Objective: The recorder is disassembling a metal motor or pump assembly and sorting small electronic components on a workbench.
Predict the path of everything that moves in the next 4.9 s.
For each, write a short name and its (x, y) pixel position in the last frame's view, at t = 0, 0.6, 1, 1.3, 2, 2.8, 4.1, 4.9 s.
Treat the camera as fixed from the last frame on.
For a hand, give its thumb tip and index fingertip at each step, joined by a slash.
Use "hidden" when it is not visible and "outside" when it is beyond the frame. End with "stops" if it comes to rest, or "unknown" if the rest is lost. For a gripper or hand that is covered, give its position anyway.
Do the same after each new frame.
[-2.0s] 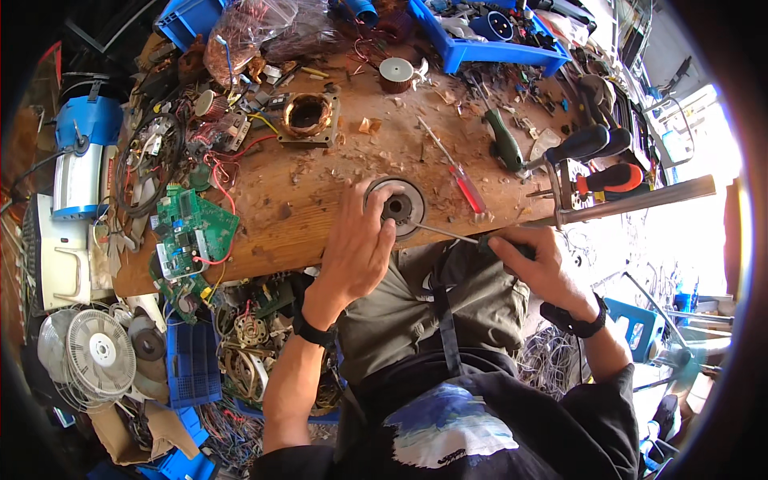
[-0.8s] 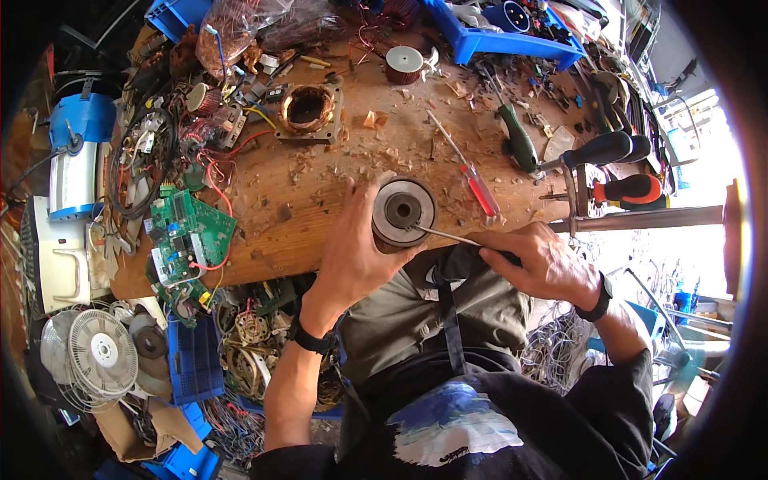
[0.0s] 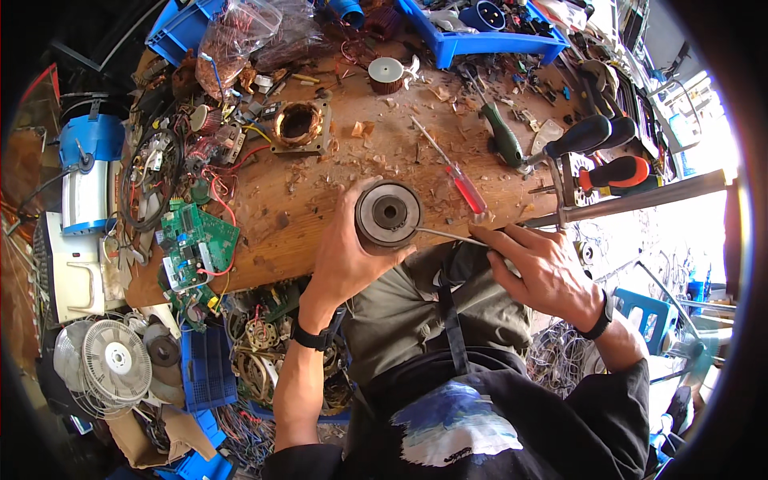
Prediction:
dark green flathead screwdriver: (482, 244) (459, 258) (446, 261) (443, 262) (486, 242) (493, 231) (485, 240) (479, 214)
left hand: (407, 245)/(371, 178) (393, 228)/(384, 189) (396, 227)/(394, 192) (396, 225)/(391, 193) (394, 227)/(384, 193) (402, 255)/(354, 200) (282, 308)/(262, 299) (403, 250)/(381, 221)
right hand: (490, 257)/(482, 233) (468, 277)/(454, 245) (458, 285)/(449, 246) (453, 287)/(446, 247) (491, 264)/(487, 231) (503, 252)/(502, 225) (497, 261)/(494, 235) (492, 225)/(511, 188)

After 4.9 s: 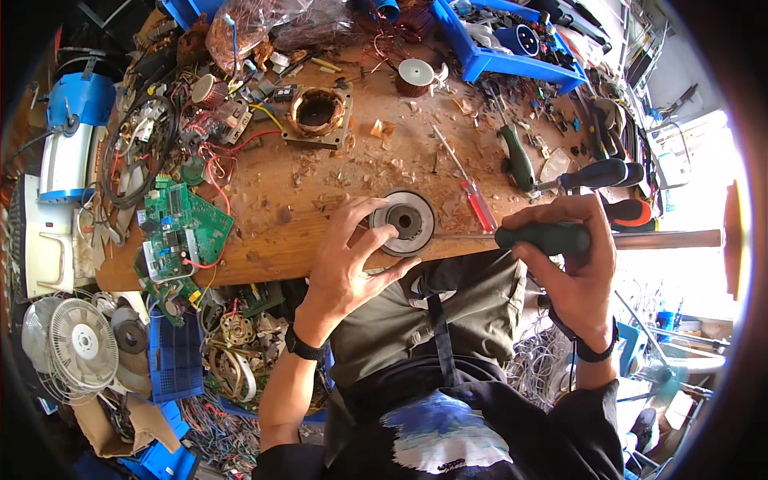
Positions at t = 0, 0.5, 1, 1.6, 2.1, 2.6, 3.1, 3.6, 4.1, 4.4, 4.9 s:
round metal motor assembly: (403, 222) (406, 224) (405, 224) (393, 223) (385, 219) (388, 217) (399, 216) (386, 217) (375, 215) stops
dark green flathead screwdriver: (502, 236) (462, 212) (501, 258) (479, 270) (463, 273) (490, 254) (498, 251) (473, 266) (457, 271) (454, 272) (442, 277)
left hand: (406, 260)/(391, 229) (405, 262)/(393, 235) (403, 263)/(392, 234) (396, 260)/(383, 234) (391, 255)/(377, 231) (395, 253)/(379, 226) (400, 252)/(384, 224) (389, 251)/(376, 222) (383, 250)/(364, 223) (382, 243)/(363, 223) (381, 238)/(366, 226)
right hand: (512, 248)/(536, 216) (467, 203)/(489, 165) (516, 274)/(558, 258) (489, 290)/(494, 270) (470, 291)/(476, 264) (503, 258)/(507, 246) (511, 259)/(509, 245) (484, 282)/(485, 265) (462, 287)/(468, 273) (457, 288)/(464, 273) (446, 294)/(454, 278)

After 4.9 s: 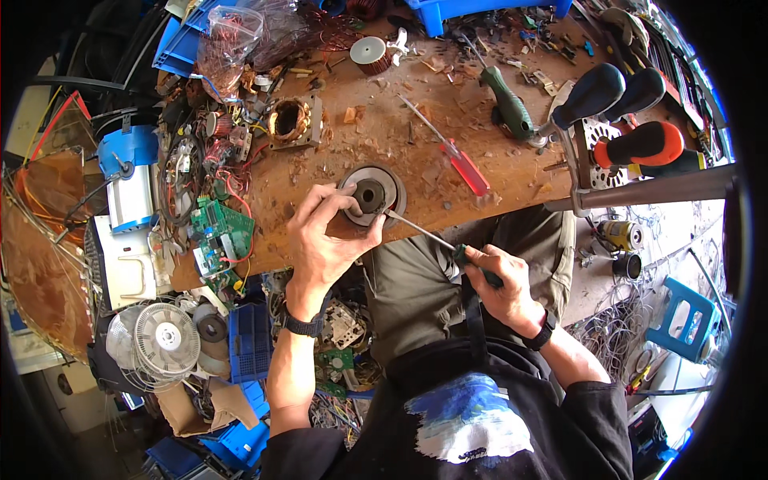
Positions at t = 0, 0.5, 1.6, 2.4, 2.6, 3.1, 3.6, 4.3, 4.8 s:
round metal motor assembly: (371, 197) (370, 197) (390, 197) (388, 194) (389, 194) (387, 198) (390, 201) (389, 207) (386, 207)
dark green flathead screwdriver: (454, 250) (452, 247) (462, 248) (450, 237) (453, 240) (454, 247) (467, 230) (452, 237) (440, 228)
left hand: (376, 216)/(355, 208) (379, 218)/(356, 208) (411, 222)/(389, 153) (411, 220)/(381, 149) (412, 221)/(383, 152) (409, 224)/(383, 155) (408, 227)/(380, 158) (406, 230)/(395, 168) (406, 228)/(389, 161)
right hand: (463, 268)/(464, 250) (471, 269)/(465, 243) (463, 258)/(462, 249) (452, 251)/(458, 243) (455, 250)/(458, 246) (458, 260)/(457, 242) (460, 240)/(470, 228) (458, 252)/(469, 245) (447, 236)/(454, 232)

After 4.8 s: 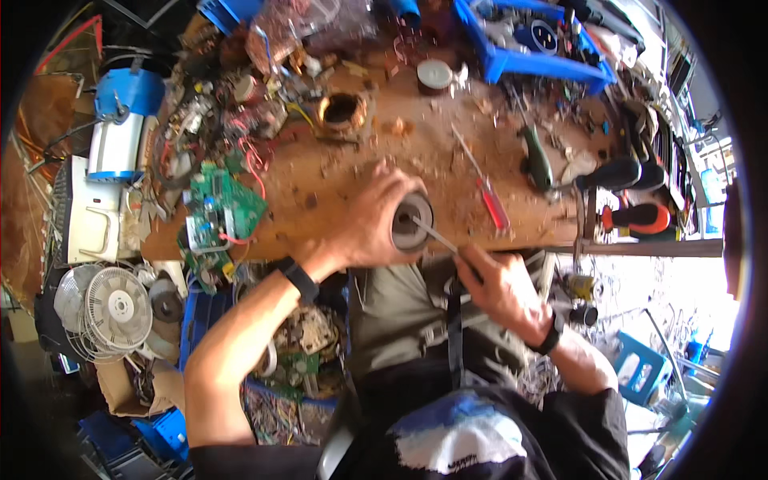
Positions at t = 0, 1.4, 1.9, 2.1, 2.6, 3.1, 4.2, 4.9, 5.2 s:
round metal motor assembly: (408, 221) (407, 217) (406, 217) (407, 217) (402, 212) (401, 208) (389, 210) (402, 206) (411, 207)
dark green flathead screwdriver: (456, 250) hidden (479, 254) (474, 258) (459, 257) (512, 169) (503, 146) stops
red and black needle-nose pliers: hidden hidden hidden hidden hidden hidden hidden (601, 342) (498, 274)
left hand: (421, 245)/(424, 180) (422, 245)/(404, 182) (420, 246)/(398, 175) (421, 245)/(400, 175) (417, 243)/(393, 171) (415, 236)/(392, 171) (405, 237)/(383, 173) (421, 238)/(405, 168) (429, 245)/(406, 163)
right hand: (462, 258)/(467, 256) (483, 245)/(490, 252) (490, 276)/(482, 247) (491, 289)/(475, 248) (466, 281)/(462, 243) (503, 207)/(517, 162) (616, 211)/(627, 195) (604, 344)/(602, 325) (505, 304)/(500, 287)

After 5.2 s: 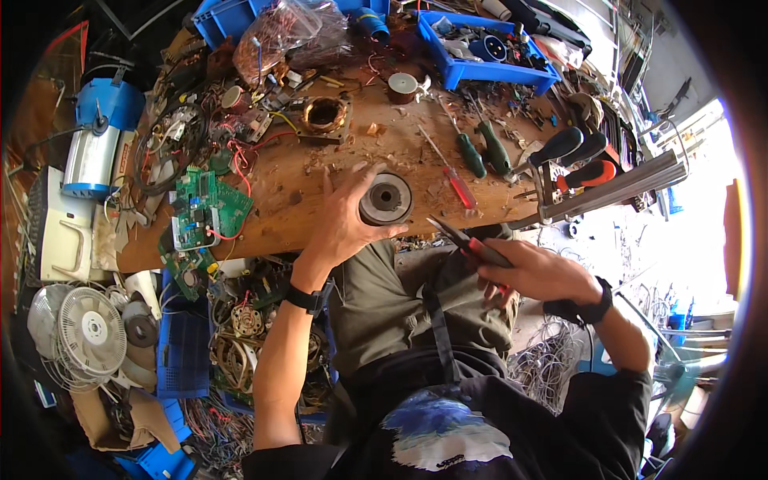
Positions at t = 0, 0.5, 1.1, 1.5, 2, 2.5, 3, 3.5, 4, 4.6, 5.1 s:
red and black needle-nose pliers: (472, 247) (450, 210) (444, 200) (443, 199) (442, 203) (453, 218) (446, 227) (439, 233) (435, 235) (421, 251) (443, 235)
right hand: (483, 272)/(475, 260) (476, 219)/(483, 215) (470, 195)/(487, 202) (458, 203)/(476, 202) (460, 212)/(471, 204) (460, 237)/(465, 224) (437, 241)/(457, 240) (443, 244)/(451, 231) (440, 245)/(444, 229) (411, 267)/(422, 269) (444, 253)/(444, 238)

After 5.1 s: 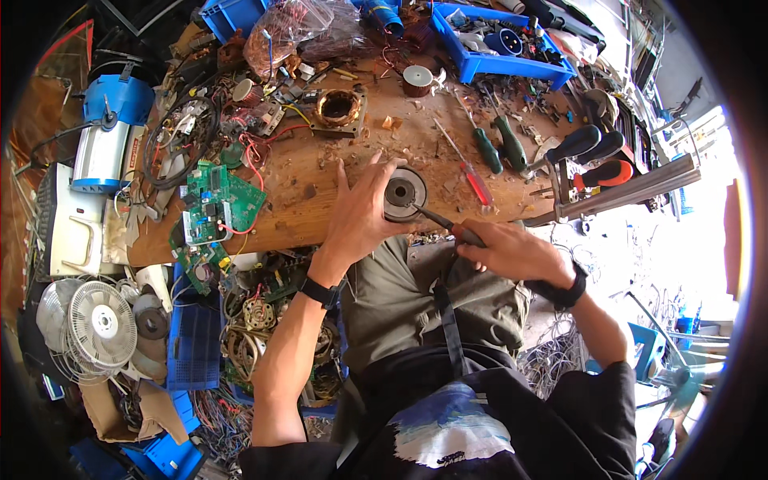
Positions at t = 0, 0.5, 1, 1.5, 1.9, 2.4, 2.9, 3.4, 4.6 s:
red and black needle-nose pliers: (460, 232) (466, 207) (459, 209) (443, 244) (432, 248) (437, 241) (435, 239) (435, 237) (453, 233)
left hand: (421, 229)/(398, 159) (426, 227)/(402, 157) (427, 225)/(404, 157) (417, 229)/(394, 155) (410, 224)/(391, 151) (366, 242)/(369, 207) (367, 263)/(362, 256) (370, 277)/(364, 271) (406, 221)/(385, 158)
right hand: (461, 250)/(461, 234) (482, 222)/(493, 223) (463, 225)/(482, 227) (432, 252)/(445, 265) (419, 257)/(429, 267) (430, 248)/(435, 272) (430, 244)/(434, 269) (437, 247)/(440, 265) (449, 243)/(452, 259)

